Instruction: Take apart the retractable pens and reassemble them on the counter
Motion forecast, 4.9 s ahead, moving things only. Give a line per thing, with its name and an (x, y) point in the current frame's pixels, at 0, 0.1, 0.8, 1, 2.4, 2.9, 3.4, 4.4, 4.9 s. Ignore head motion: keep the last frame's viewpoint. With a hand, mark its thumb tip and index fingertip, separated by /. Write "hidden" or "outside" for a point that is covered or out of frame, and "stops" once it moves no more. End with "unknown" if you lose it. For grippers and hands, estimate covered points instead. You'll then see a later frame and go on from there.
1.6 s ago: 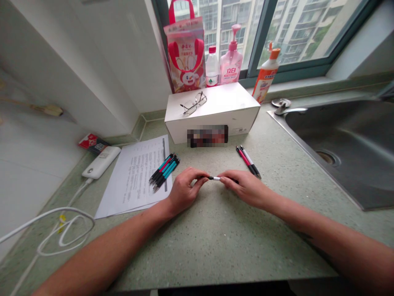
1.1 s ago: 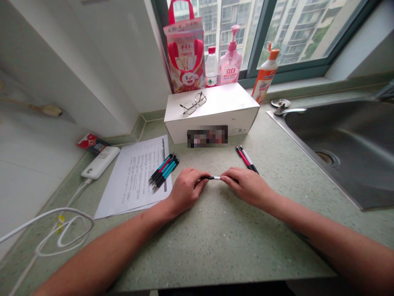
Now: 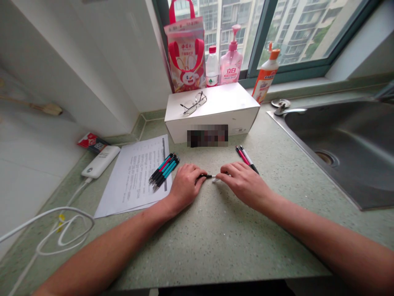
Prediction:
black grip section of the white pen: (206, 176) (206, 175) (200, 171) (200, 170) (204, 170) (206, 172) (206, 172) (213, 182) (214, 179)
thin white ink refill: (214, 176) (213, 175) (213, 167) (215, 165) hidden hidden (219, 188) (215, 187) (215, 187)
left hand: (205, 177)/(207, 176) (205, 177)/(207, 175) (200, 172)/(201, 171) (200, 173)/(201, 172) (200, 173)/(204, 173) (209, 181)/(209, 178) (208, 180)/(208, 179) (213, 187)/(215, 183) (208, 182)/(210, 180)
right hand: (225, 178)/(217, 178) (225, 178)/(217, 178) (220, 175)/(216, 171) (223, 174)/(219, 171) (236, 166)/(232, 169) (229, 175)/(227, 176) (233, 182)/(233, 186) (220, 183)/(223, 185) (220, 181)/(223, 185)

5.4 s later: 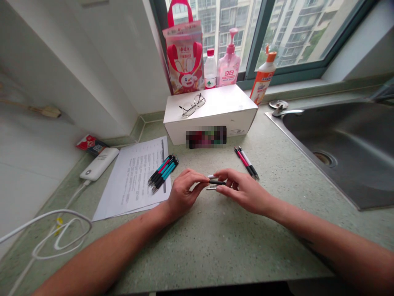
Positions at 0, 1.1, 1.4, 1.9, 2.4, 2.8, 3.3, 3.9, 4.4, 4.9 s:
black grip section of the white pen: (216, 182) (218, 200) (218, 187) (219, 182) (217, 182) (216, 182) (218, 183) (217, 183) (214, 183) (217, 183)
right hand: (216, 186)/(214, 181) (221, 204)/(216, 199) (221, 190)/(220, 188) (220, 183)/(221, 183) (219, 185)/(220, 184) (217, 186)/(214, 181) (216, 188)/(213, 179) (217, 188)/(216, 182) (219, 184)/(218, 187) (217, 187)/(216, 180)

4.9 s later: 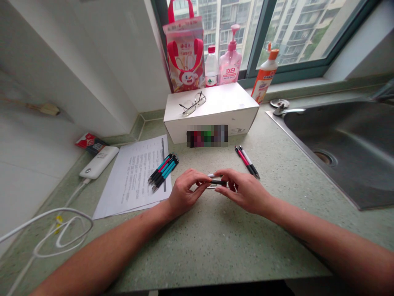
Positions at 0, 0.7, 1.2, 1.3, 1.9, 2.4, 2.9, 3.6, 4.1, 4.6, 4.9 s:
white pen barrel: (212, 175) (212, 175) (212, 175) (212, 175) (212, 175) (212, 175) (212, 175) (221, 176) (219, 178) (218, 178) (227, 171)
black grip section of the white pen: (218, 183) (215, 183) (220, 194) stops
thin white ink refill: (212, 187) (212, 187) (212, 187) (212, 187) (221, 186) stops
left hand: (209, 184)/(211, 183) (209, 184)/(211, 184) (215, 195)/(216, 195) (215, 196)/(215, 195) (211, 184)/(211, 186) (210, 186)/(210, 187) (212, 186)/(211, 186) (211, 181)/(211, 180) (209, 179)/(209, 180) (212, 179)/(208, 178) (212, 185)/(210, 185)
right hand: (217, 186)/(216, 179) (219, 182)/(222, 191) (224, 188)/(225, 189) (226, 187)/(226, 190) (233, 183)/(235, 187) (233, 183)/(235, 187) (223, 183)/(225, 187) (226, 176)/(225, 176) (225, 177)/(225, 177) (223, 180)/(223, 179) (225, 174)/(223, 170)

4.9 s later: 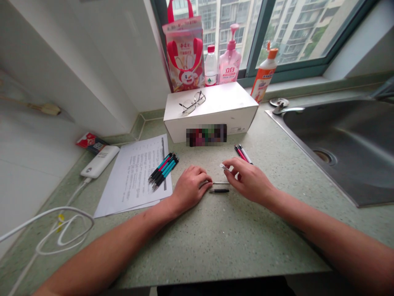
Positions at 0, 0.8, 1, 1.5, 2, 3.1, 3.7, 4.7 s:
white pen barrel: (226, 169) (232, 159) (230, 159) (219, 172) (222, 163) (220, 165) (220, 172) (220, 173)
black grip section of the white pen: (220, 190) (220, 190) (220, 190) (220, 190) (220, 191) (202, 166) (209, 172) (208, 172)
thin white ink refill: (219, 183) (214, 162) (214, 163) (211, 172) (213, 161) (213, 166) hidden hidden
left hand: (212, 184)/(210, 183) (198, 170)/(200, 169) (198, 170)/(200, 169) (205, 176)/(208, 176) (218, 196)/(217, 188) (196, 169)/(198, 166) (205, 174)/(204, 174) (203, 174)/(203, 173)
right hand: (225, 172)/(223, 169) (232, 163)/(227, 161) (231, 164)/(226, 161) (227, 174)/(216, 171) (232, 169)/(219, 162) (235, 170)/(220, 165) (225, 174)/(218, 173) (225, 174)/(218, 174)

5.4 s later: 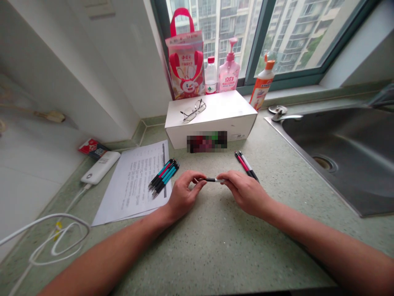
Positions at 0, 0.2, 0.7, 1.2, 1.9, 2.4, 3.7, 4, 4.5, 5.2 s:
white pen barrel: (220, 180) (219, 180) (219, 180) (221, 183) (222, 170) (224, 173) (253, 152) (249, 155) (248, 158) (250, 161)
teal pen barrel: (170, 173) (170, 173) (170, 173) (170, 173) (170, 173) (170, 173) (170, 173) (170, 173) (170, 173) (182, 170)
left hand: (204, 180)/(205, 178) (205, 181)/(206, 179) (204, 181)/(206, 180) (203, 181)/(205, 180) (204, 182)/(202, 182) (207, 189)/(208, 190) (206, 186)/(209, 183) (206, 185)/(209, 183) (205, 186)/(209, 183) (173, 168)/(176, 170)
right hand: (225, 181)/(217, 180) (225, 182)/(217, 181) (224, 182)/(217, 182) (223, 183)/(215, 181) (230, 166)/(225, 160) (229, 167)/(224, 156) (249, 154)/(250, 150) (250, 157)/(250, 153) (249, 160)/(249, 157) (247, 159)/(247, 156)

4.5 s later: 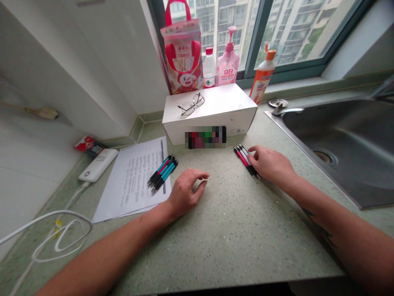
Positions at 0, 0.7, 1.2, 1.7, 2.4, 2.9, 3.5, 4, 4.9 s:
teal pen barrel: (169, 170) (181, 166) (189, 164) (213, 173) (214, 176) (219, 180) (215, 183) (222, 178) (223, 166)
black grip section of the teal pen: (157, 186) hidden hidden (199, 174) (201, 176) (204, 178) (206, 183) (207, 180) (202, 174)
left hand: (205, 182)/(208, 179) (172, 165)/(175, 167) (187, 168)/(191, 163) (202, 177)/(203, 175) (204, 177)/(202, 175) (204, 179)/(204, 177) (205, 179)/(205, 181) (204, 178)/(205, 179) (201, 177)/(202, 173)
right hand: (249, 155)/(249, 152) (246, 154)/(246, 151) (231, 165)/(229, 160) (224, 172)/(224, 182) (221, 176)/(221, 185) (219, 183)/(218, 181) (218, 183)/(217, 188) (222, 181)/(220, 179) (229, 168)/(220, 166)

